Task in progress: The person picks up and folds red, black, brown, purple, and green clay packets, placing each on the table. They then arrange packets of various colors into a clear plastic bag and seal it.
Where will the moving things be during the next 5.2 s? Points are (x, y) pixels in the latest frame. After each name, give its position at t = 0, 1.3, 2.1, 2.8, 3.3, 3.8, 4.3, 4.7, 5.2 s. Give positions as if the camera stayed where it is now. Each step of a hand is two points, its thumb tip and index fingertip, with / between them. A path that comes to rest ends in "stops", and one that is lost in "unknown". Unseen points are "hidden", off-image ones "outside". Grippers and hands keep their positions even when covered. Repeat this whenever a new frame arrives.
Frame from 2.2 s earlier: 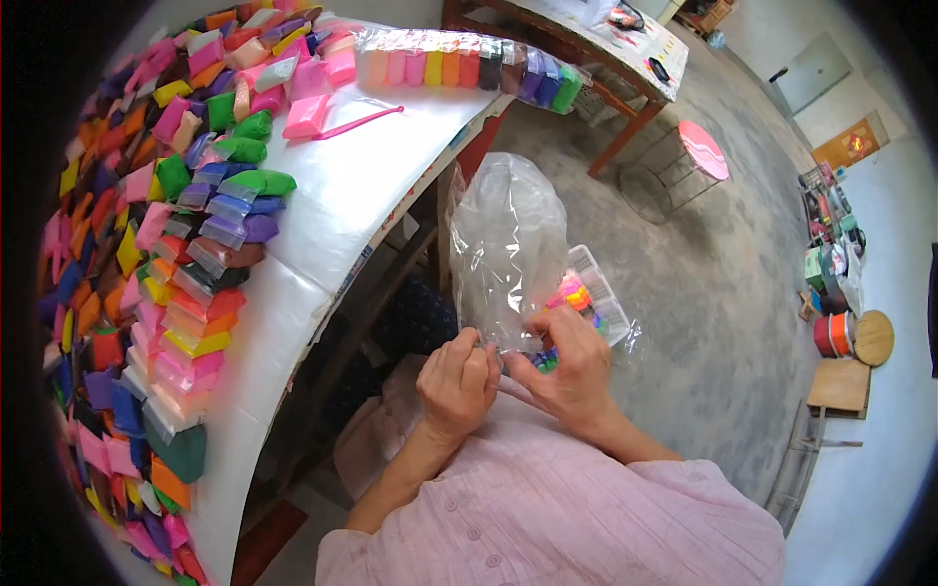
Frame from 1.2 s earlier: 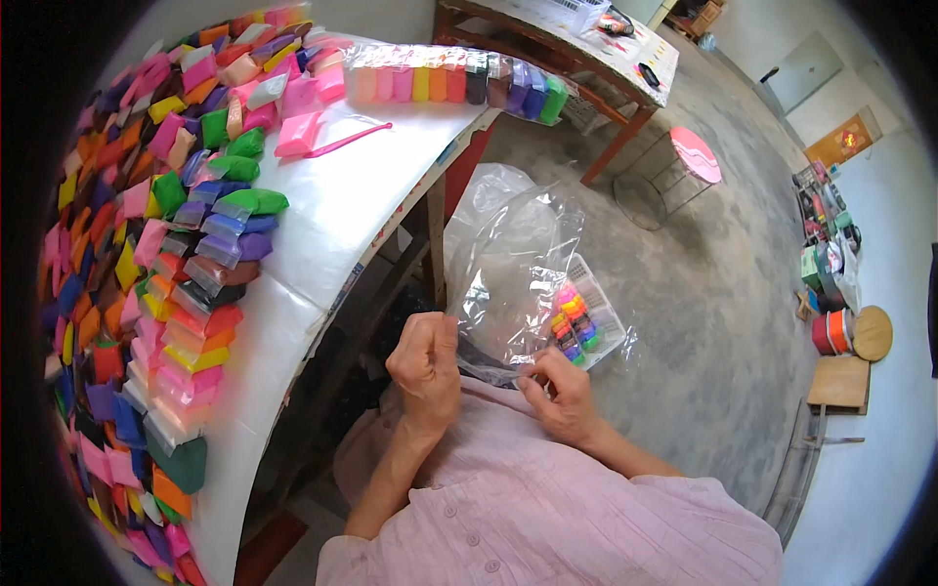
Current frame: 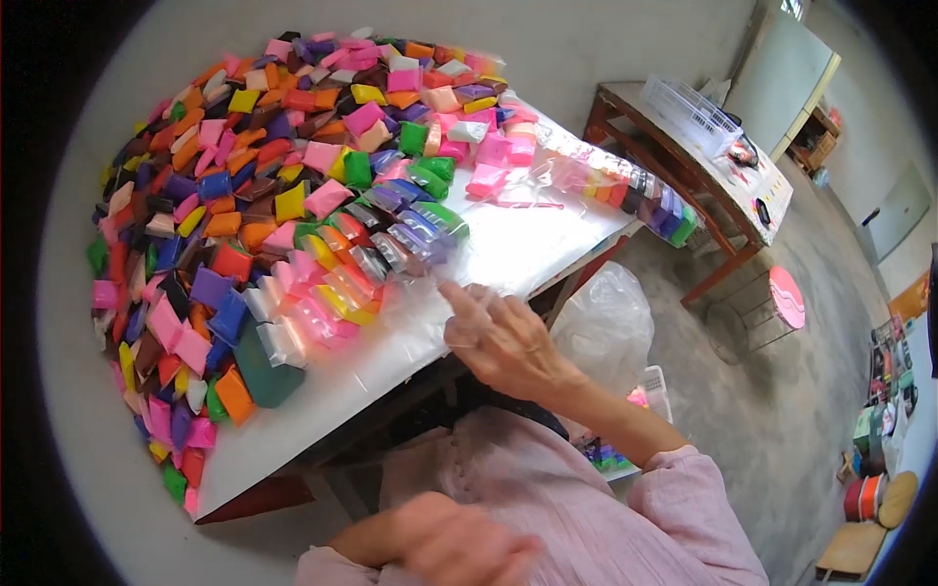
clear plastic bag: (425, 315) (450, 328) (441, 332) (446, 333) (454, 325) (432, 326) (428, 324) (429, 327) (441, 322)
purple, blue and green clay packets: (428, 234) (428, 234) (428, 234) (428, 234) (428, 234) (428, 234) (430, 227) (437, 223) (460, 197)
left hand: (535, 524)/(513, 511) (471, 361)/(430, 320) (417, 360)/(373, 327) (496, 325)/(499, 281) (512, 314)/(514, 277) (515, 321)/(518, 285) (507, 317)/(513, 269) (513, 314)/(505, 262) (518, 298)/(510, 251)
right hand: (466, 339)/(459, 329) (499, 291)/(505, 266) (501, 293)/(508, 255) (502, 297)/(502, 264) (506, 298)/(510, 256) (459, 285)/(454, 212) (438, 244)/(416, 201) (431, 225)/(430, 179) (455, 208)/(459, 167)

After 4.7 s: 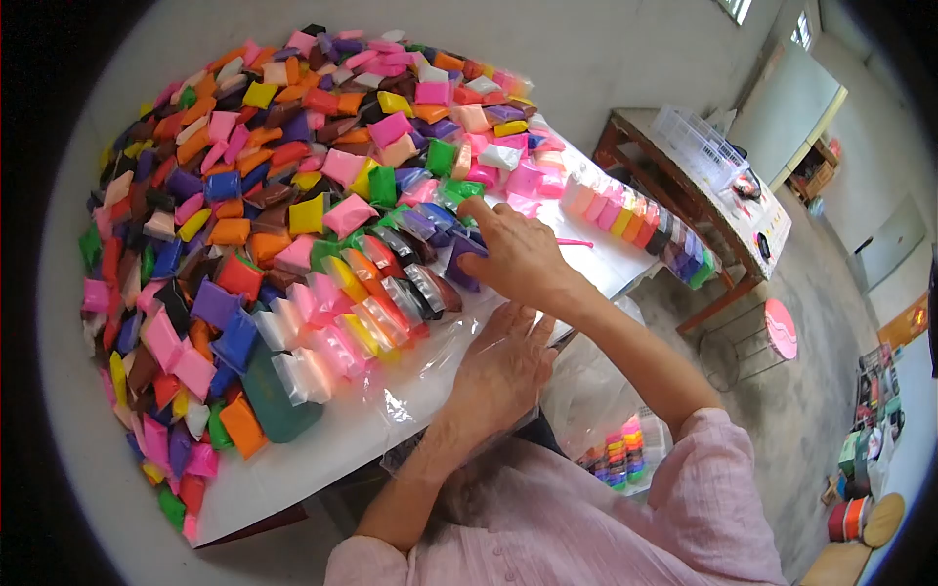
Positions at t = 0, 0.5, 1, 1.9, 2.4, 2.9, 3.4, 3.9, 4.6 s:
clear plastic bag: (462, 366) (477, 364) (486, 370) (507, 352) (512, 352) (510, 349) (498, 361) (480, 375) (480, 374)
purple, blue and green clay packets: (469, 255) (500, 231) (574, 407) (559, 298) (555, 291) stops
black and brown clay packets: (425, 293) (425, 293) (425, 293) (425, 293) (425, 293) (425, 293) (425, 293) (458, 280) (545, 248)
left hand: (548, 357)/(544, 305) (558, 344)/(549, 294) (544, 341)/(548, 317) (532, 348)/(540, 325) (530, 331)/(536, 298) (531, 335)/(536, 300) (547, 344)/(542, 304) (549, 354)/(543, 306) (541, 338)/(540, 312)
right hand: (468, 259)/(468, 209) (498, 245)/(502, 200) (570, 428)/(572, 380) (547, 307)/(585, 275) (546, 313)/(590, 283) (560, 313)/(585, 292) (598, 394)/(609, 375) (385, 311)/(429, 274) (543, 270)/(567, 195)

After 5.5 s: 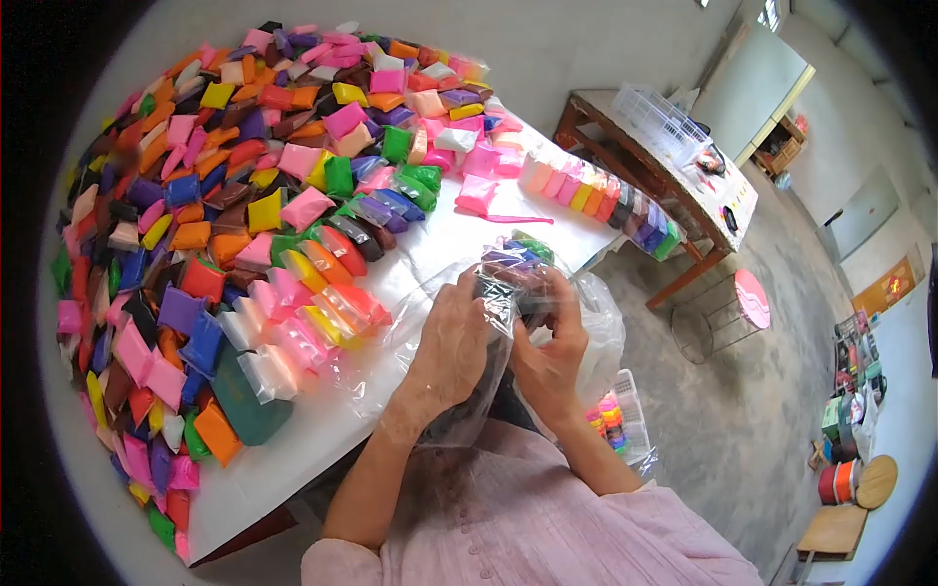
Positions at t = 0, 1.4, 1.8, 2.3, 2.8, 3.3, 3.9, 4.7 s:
clear plastic bag: (462, 337) (458, 331) (419, 362) (438, 343) (446, 337) (449, 345) (446, 333) (432, 339)
black and brown clay packets: (520, 297) (486, 281) (482, 278) stops
red and orange clay packets: (355, 309) (355, 309) (355, 309) (346, 304) (561, 372) (482, 311) (457, 300) (450, 288)
left hand: (482, 312)/(481, 279) (479, 316)/(465, 292) (488, 344)/(475, 312) (474, 343)/(474, 308) (457, 328)/(464, 310) (456, 309)/(456, 291) (446, 337)/(426, 308) (455, 338)/(443, 311)
right hand: (503, 314)/(535, 273) (510, 328)/(524, 314) (340, 318)/(364, 270) (351, 308)/(371, 297) (567, 382)/(570, 359) (479, 330)/(493, 304) (474, 322)/(490, 306) (451, 393)/(454, 373)

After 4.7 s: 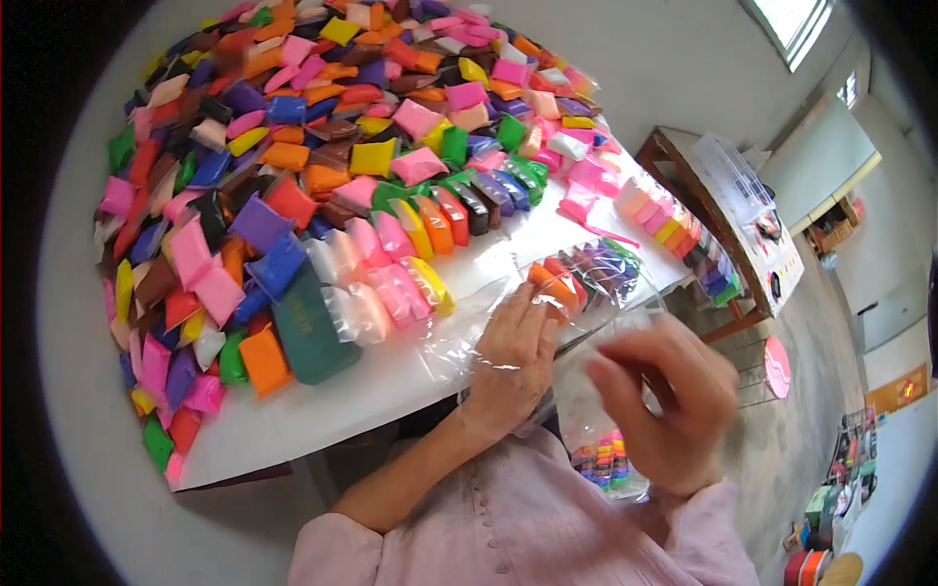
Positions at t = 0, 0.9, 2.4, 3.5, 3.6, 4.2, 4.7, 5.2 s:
clear plastic bag: (528, 322) (517, 341) (545, 315) (533, 304) (528, 307) (529, 306) (555, 295) (539, 306)
yellow and pink clay packets: (415, 290) (415, 283) (544, 307) (533, 292) (532, 293) (532, 285) stops
pink and peach clay packets: (377, 306) (377, 306) (377, 306) (377, 306) (377, 306) (379, 308) (385, 279) (565, 385)
left hand: (551, 327)/(545, 299) (534, 347)/(537, 324) (523, 336)/(509, 301) (527, 326)/(516, 294) (529, 327)/(515, 295) (527, 346)/(523, 316) (521, 347)/(520, 316) (531, 354)/(521, 292)
right hand: (589, 367)/(601, 348) (422, 284)/(451, 279) (550, 338)/(574, 303) (564, 372)/(577, 352) (599, 394)/(618, 371) (380, 315)/(417, 294) (401, 296)/(421, 255) (562, 405)/(581, 358)

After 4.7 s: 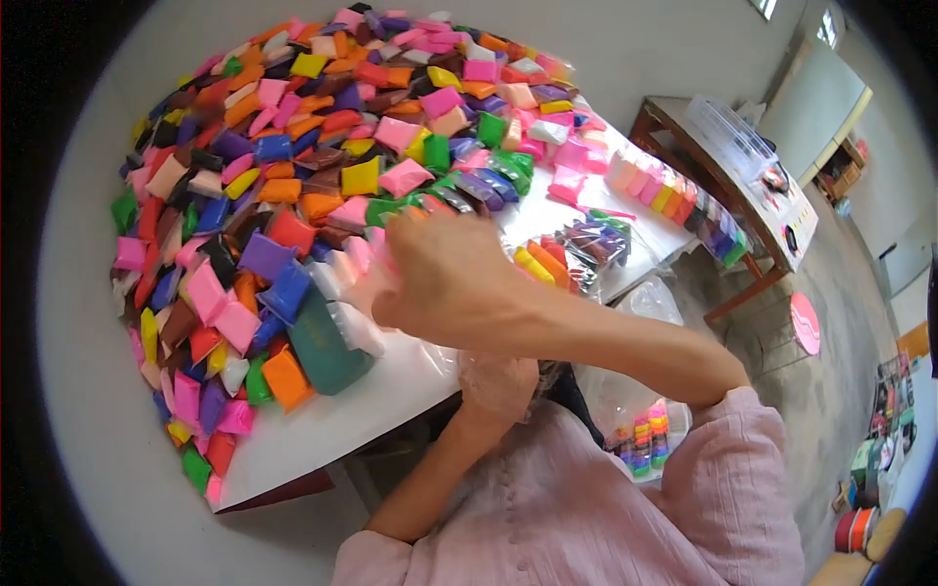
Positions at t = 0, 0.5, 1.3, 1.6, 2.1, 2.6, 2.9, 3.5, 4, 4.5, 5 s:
clear plastic bag: (550, 278) (528, 293) (532, 291) (525, 290) (522, 287) (520, 284) (513, 285) (530, 276) (541, 274) (523, 285) (516, 281)
pink and peach clay packets: (377, 287) (563, 366) (526, 316) (507, 312) (491, 290) (491, 287) (489, 288) (489, 279) stops
white clay packet: (356, 328) (356, 328) (356, 328) (356, 328) (356, 328) (356, 328) (356, 328) (463, 349) (572, 366) (489, 327) (455, 295)
left hand: (525, 335)/(518, 304) (530, 339)/(511, 281) (540, 355)/(484, 303) (542, 381)/(478, 324) (529, 366)/(483, 310) (529, 350)/(483, 299) (535, 348)/(482, 302) (529, 353)/(483, 301) (530, 359)/(477, 303) (525, 379)/(463, 326) (454, 352)/(400, 328)
right hand: (392, 301)/(407, 260) (564, 385)/(578, 336) (524, 348)/(550, 300) (514, 344)/(542, 292) (510, 330)/(531, 302) (525, 345)/(529, 308) (535, 333)/(529, 289) (371, 333)/(367, 325) (582, 383)/(595, 362) (507, 355)/(518, 337) (463, 323)/(482, 326)

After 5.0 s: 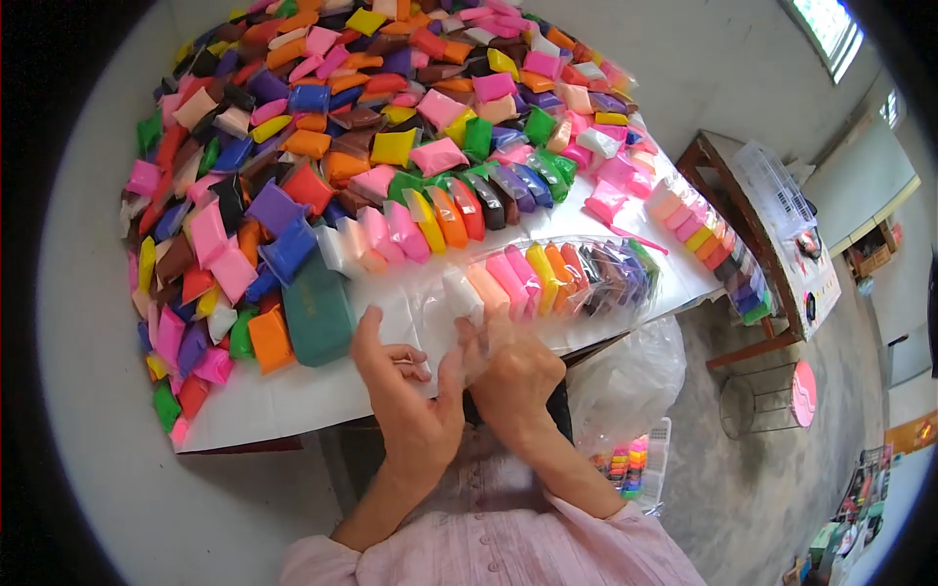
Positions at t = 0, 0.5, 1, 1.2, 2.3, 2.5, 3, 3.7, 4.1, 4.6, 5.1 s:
left hand: (448, 355)/(396, 318) (476, 413)/(480, 389) (477, 405)/(466, 353) (485, 398)/(472, 347) (491, 431)/(500, 405) (488, 429)/(495, 408) (497, 433)/(501, 414) (499, 433)/(504, 415) stops
right hand: (465, 324)/(484, 332) (456, 325)/(480, 329) (487, 369)/(501, 343) (486, 370)/(495, 325) (533, 345)/(563, 304) (544, 346)/(582, 300) (558, 345)/(599, 301) (579, 339)/(627, 301) (587, 338)/(638, 299) (593, 342)/(648, 305) (607, 339)/(665, 302)

